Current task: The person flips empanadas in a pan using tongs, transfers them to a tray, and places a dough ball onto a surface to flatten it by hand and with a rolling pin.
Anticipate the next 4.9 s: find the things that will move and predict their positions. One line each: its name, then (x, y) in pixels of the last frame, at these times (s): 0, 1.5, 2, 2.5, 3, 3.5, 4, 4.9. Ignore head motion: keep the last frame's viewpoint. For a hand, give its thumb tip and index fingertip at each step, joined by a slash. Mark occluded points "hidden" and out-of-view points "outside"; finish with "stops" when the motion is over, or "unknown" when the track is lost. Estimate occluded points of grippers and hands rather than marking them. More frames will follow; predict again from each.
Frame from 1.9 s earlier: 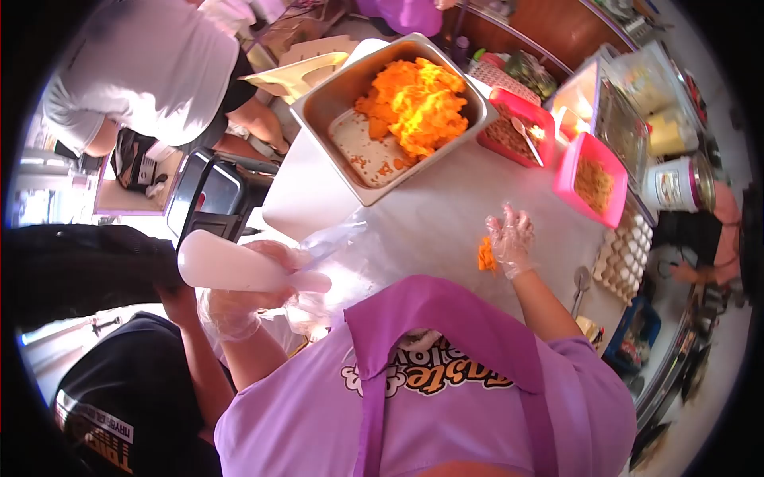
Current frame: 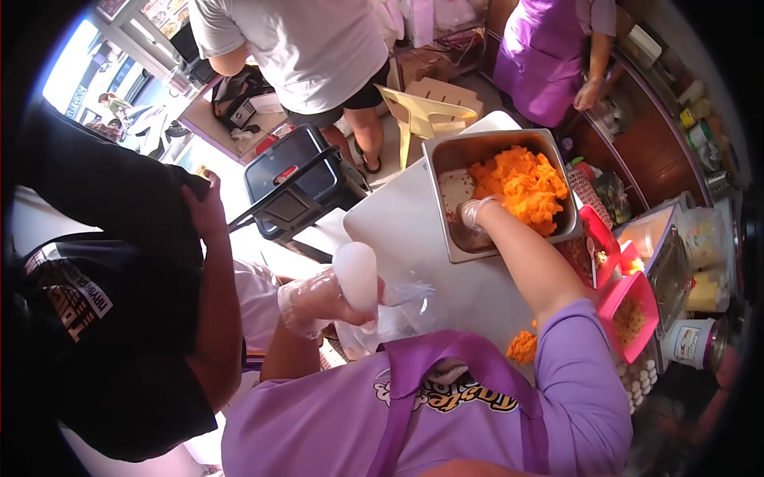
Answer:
white rolling pin: (359, 284) (350, 294) (340, 257) (318, 24) outside (323, 68) (433, 203) (489, 247)
clear plastic sheet: (403, 308) (401, 305) (413, 265) (403, 170) (432, 78) (450, 151) (483, 158) (475, 207)
small orange dough piece: hidden hidden (533, 250) (550, 368) hidden hidden hidden hidden
left hand: (370, 319)/(379, 294) (363, 326)/(373, 314) (365, 272)/(378, 247) (344, 41)/(357, 26) outside (378, 76)/(357, 49) (478, 213)/(479, 197) (482, 304)/(526, 252)
right hand: (487, 232)/(478, 227) (476, 212)/(477, 207) (519, 256)/(515, 248) (563, 354)/(554, 355) (557, 352)/(552, 348) (565, 306)/(561, 298) (536, 260)/(529, 244) (522, 320)/(530, 315)

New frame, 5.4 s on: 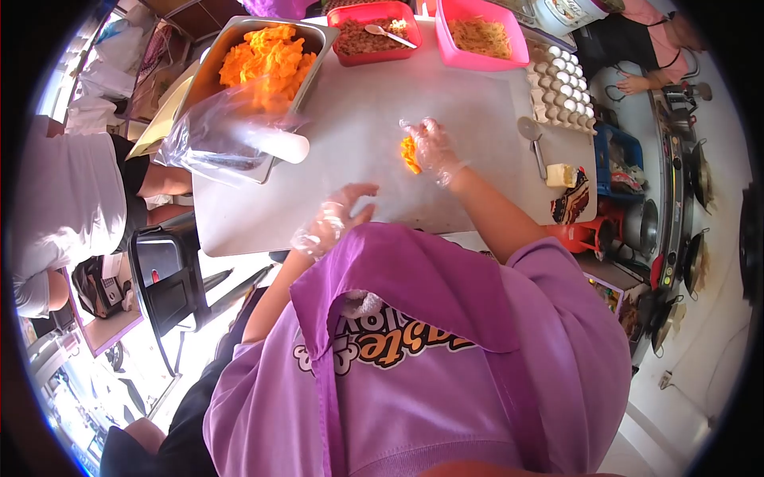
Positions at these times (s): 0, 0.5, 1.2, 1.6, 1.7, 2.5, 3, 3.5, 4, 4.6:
orange dough portion: (411, 153) (407, 150) (420, 147) (416, 151) (414, 150) (410, 151) (399, 154) (396, 173) (420, 130) (389, 154)
left hand: (367, 212)/(374, 192) (370, 221)/(374, 198) (353, 204)/(346, 188) (382, 207)/(370, 188) stops
right hand: (409, 145)/(407, 126) (399, 162)/(401, 141) (423, 200)/(418, 199) (421, 150)/(415, 135) (418, 147)/(414, 126) (413, 161)/(416, 133) (405, 168)/(393, 142) (392, 184)/(383, 162) (405, 124)/(401, 117) (380, 161)/(384, 147)

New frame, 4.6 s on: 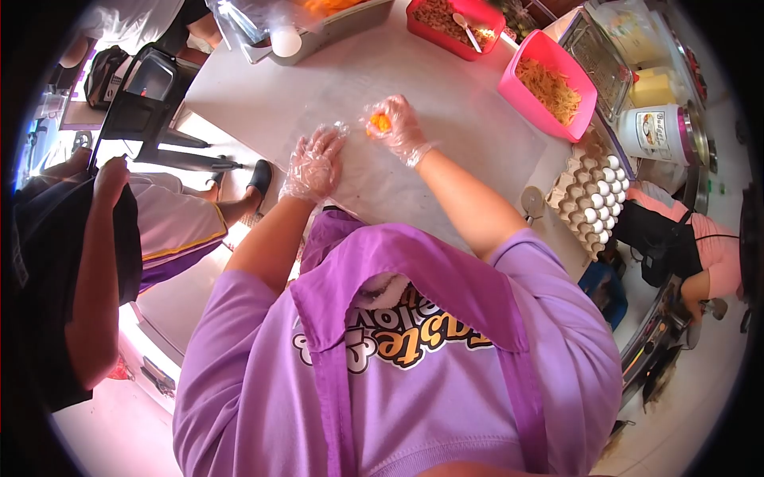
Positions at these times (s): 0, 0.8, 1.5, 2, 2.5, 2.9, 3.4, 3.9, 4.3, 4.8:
orange dough portion: (381, 122) (426, 115) (416, 168) (407, 169) (401, 162) (438, 138) (432, 160) (400, 146) (392, 163) (408, 164)
right hand: (366, 118)/(377, 108) (410, 114)/(425, 106) (407, 168)/(416, 153) (400, 175)/(408, 163) (391, 167)/(401, 154) (430, 117)/(422, 123) (411, 151)/(416, 143) (417, 131)/(405, 118) (388, 180)/(385, 158) (394, 160)/(402, 128)

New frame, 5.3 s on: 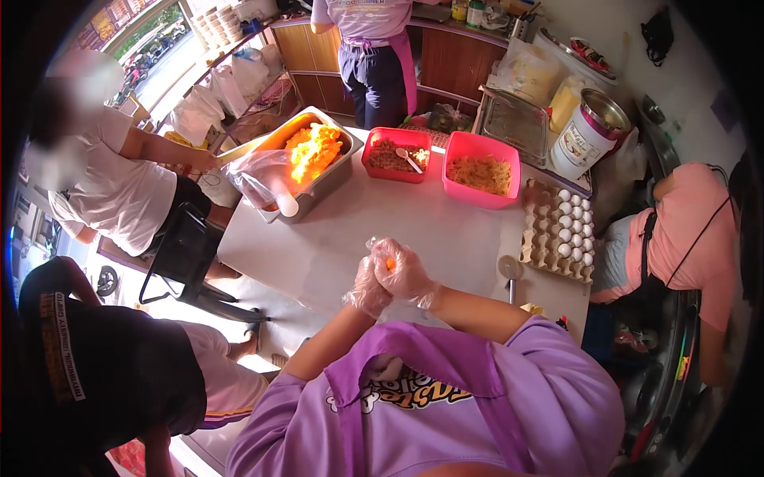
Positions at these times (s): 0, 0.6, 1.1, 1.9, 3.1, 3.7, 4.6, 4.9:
orange dough portion: (390, 264) (383, 271) (395, 274) (387, 270) (384, 286) (347, 274) (376, 263) (364, 269)
left hand: (381, 246)/(393, 252) (347, 251)/(392, 251) (398, 268)/(422, 269) (374, 245)/(395, 249) (462, 285)/(484, 293) (295, 277)/(328, 263) (366, 257)/(401, 255) (348, 248)/(359, 243)
right hand: (378, 259)/(374, 246) (372, 285)/(367, 269) (379, 267)/(385, 264) (375, 275)/(380, 255) (352, 256)/(372, 232) (328, 291)/(333, 253) (361, 255)/(370, 254) (352, 270)/(350, 245)

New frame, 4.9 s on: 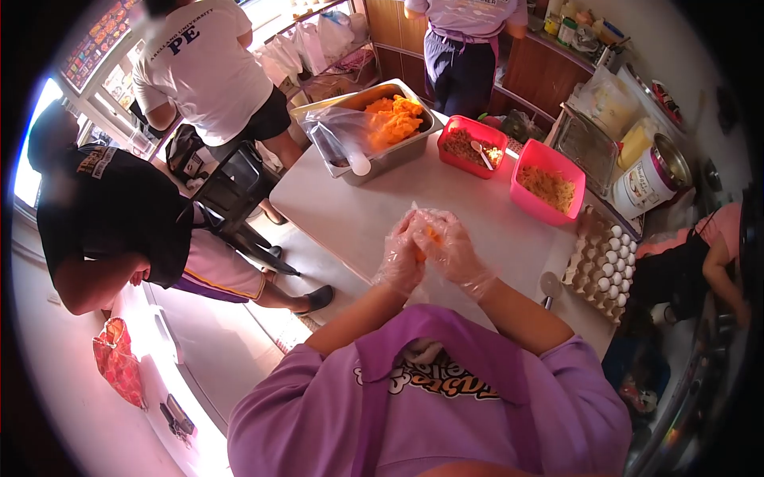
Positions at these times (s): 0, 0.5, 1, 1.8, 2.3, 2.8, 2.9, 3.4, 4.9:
orange dough portion: (426, 242) (433, 249) (432, 249) (443, 240) (440, 257) (446, 251) (451, 253) (445, 242) (464, 244)
left hand: (416, 218)/(427, 216) (424, 230)/(436, 230) (390, 216)/(417, 211) (415, 219)/(428, 214) (424, 226)/(440, 238) (411, 216)/(441, 223) (426, 221)/(456, 227) (437, 222)/(451, 218) (455, 237)/(481, 245)
right hand: (416, 239)/(419, 215) (414, 244)/(420, 217) (417, 260)/(421, 222) (431, 238)/(432, 220) (423, 252)/(428, 227) (432, 256)/(436, 245) (437, 247)/(444, 240) (447, 232)/(451, 213) (451, 227)/(454, 228)

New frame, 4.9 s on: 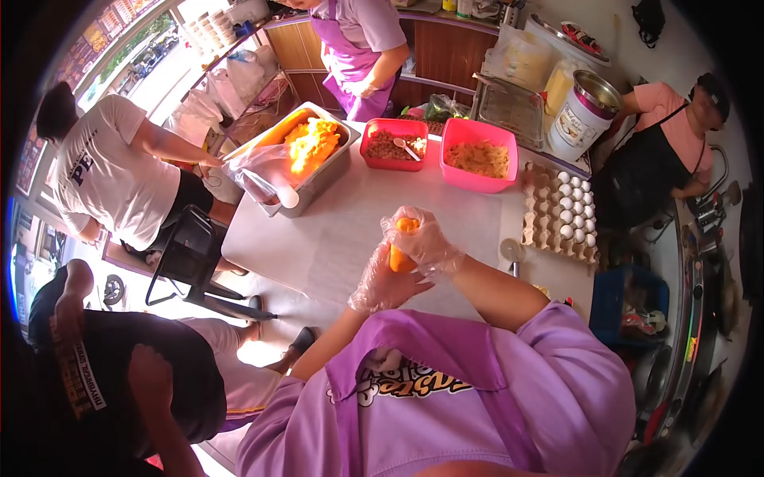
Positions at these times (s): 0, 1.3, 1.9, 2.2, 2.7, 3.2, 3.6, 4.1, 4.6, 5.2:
orange dough portion: (403, 243) (383, 265) (377, 253) (373, 258) (377, 267) (370, 285) (422, 251) hidden hidden (394, 272)
left hand: (392, 240)/(421, 239) (328, 243)/(344, 234) (362, 232)/(383, 225) (359, 235)/(371, 232) (350, 243)/(372, 238) (335, 264)/(371, 256) (358, 275)/(344, 256) (397, 254)/(389, 230) (420, 241)/(414, 219) (390, 226)/(382, 210)
right hand: (384, 232)/(389, 231) (364, 274)/(361, 262) (377, 233)/(374, 230) (359, 263)/(360, 231) (371, 254)/(363, 238) (360, 282)/(364, 260) (402, 240)/(414, 238) (389, 267)/(380, 254) (382, 262)/(374, 242) (382, 264)/(373, 242)

